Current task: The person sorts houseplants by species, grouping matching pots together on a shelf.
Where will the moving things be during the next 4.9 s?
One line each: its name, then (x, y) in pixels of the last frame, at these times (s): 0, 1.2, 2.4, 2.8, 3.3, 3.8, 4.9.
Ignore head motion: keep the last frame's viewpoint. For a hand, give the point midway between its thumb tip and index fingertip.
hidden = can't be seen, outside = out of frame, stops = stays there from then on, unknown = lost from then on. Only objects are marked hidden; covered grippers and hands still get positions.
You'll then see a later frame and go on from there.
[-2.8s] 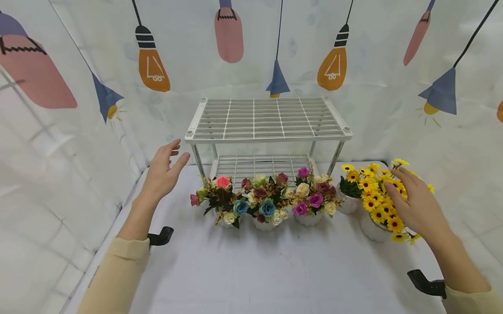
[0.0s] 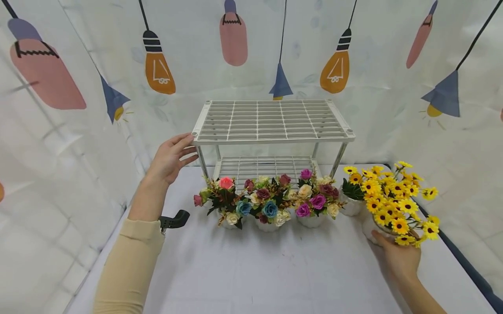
white pot of sunflowers with twine: (391, 219) (397, 200) (339, 127) (291, 102) (251, 85) (233, 86) (226, 92)
right hand: (385, 225) (383, 205) (322, 138) (278, 112) (243, 95) (228, 96) (229, 103)

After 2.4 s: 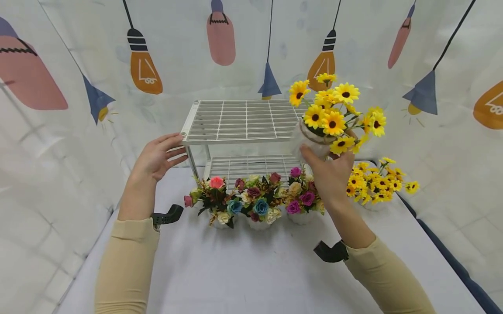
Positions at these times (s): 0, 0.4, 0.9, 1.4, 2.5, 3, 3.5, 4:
white pot of sunflowers with twine: (326, 125) (279, 101) (239, 85) (222, 86) (215, 92) stops
right hand: (310, 136) (267, 111) (232, 94) (216, 95) (218, 102) (256, 123) (311, 161) (331, 194)

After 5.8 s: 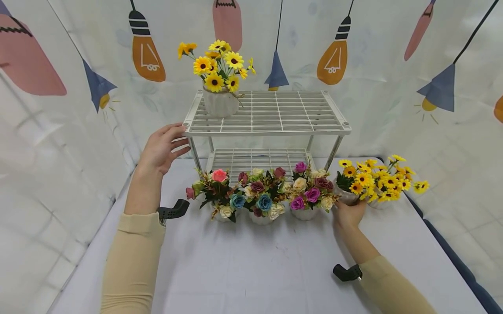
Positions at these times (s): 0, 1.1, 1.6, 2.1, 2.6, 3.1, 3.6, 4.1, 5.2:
white pot of leafy sunflowers: (355, 183) (365, 181) (382, 166) (387, 130) (381, 96) (320, 80) (288, 74) (270, 75) (268, 79)
right hand: (344, 197) (352, 191) (361, 172) (360, 141) (353, 112) (300, 99) (273, 94) (259, 94) (283, 114)

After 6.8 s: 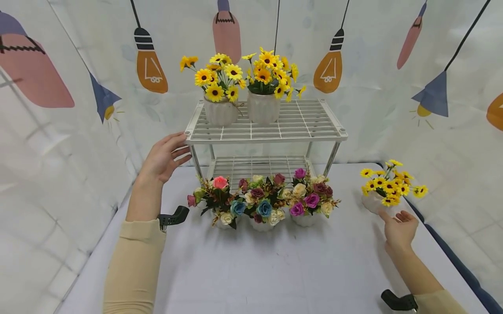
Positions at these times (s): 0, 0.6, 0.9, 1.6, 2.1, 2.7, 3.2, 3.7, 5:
white pot of sunflowers: (385, 189) (385, 190) (384, 190) (385, 190) (394, 184) (397, 165) (400, 129) (381, 97) (316, 87)
right hand: (387, 210) (384, 201) (384, 199) (384, 199) (386, 193) (387, 169) (387, 137) (367, 107) (306, 96)

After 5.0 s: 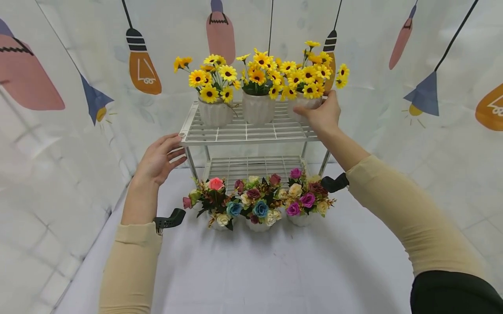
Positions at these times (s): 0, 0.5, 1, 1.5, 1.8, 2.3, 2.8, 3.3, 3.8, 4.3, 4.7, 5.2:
pot of purple and cream roses: (304, 198) (304, 198) (304, 198) (304, 198) (304, 198) (304, 198) (304, 198) (305, 197) (305, 198) (315, 192) (307, 176) (299, 165)
right hand: (300, 97) (300, 92) (309, 107) (326, 141) (333, 167) (337, 197) (322, 217) (303, 209) (298, 209) (303, 201) (297, 184) (292, 176)

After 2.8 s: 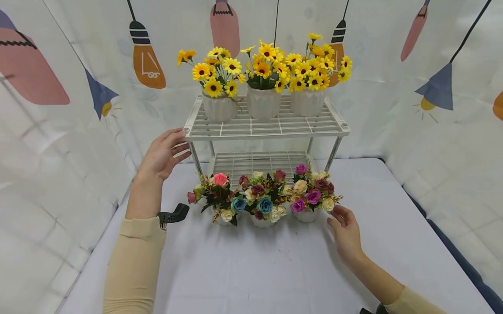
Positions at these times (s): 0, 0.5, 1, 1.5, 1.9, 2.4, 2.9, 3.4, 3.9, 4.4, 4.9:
pot of purple and cream roses: (310, 194) (310, 194) (310, 195) (321, 189) (313, 173) (305, 162) stops
right hand: (327, 214) (308, 206) (303, 206) (309, 198) (302, 181) (297, 172) (297, 171) (298, 181) (289, 203) (268, 215) (259, 210)

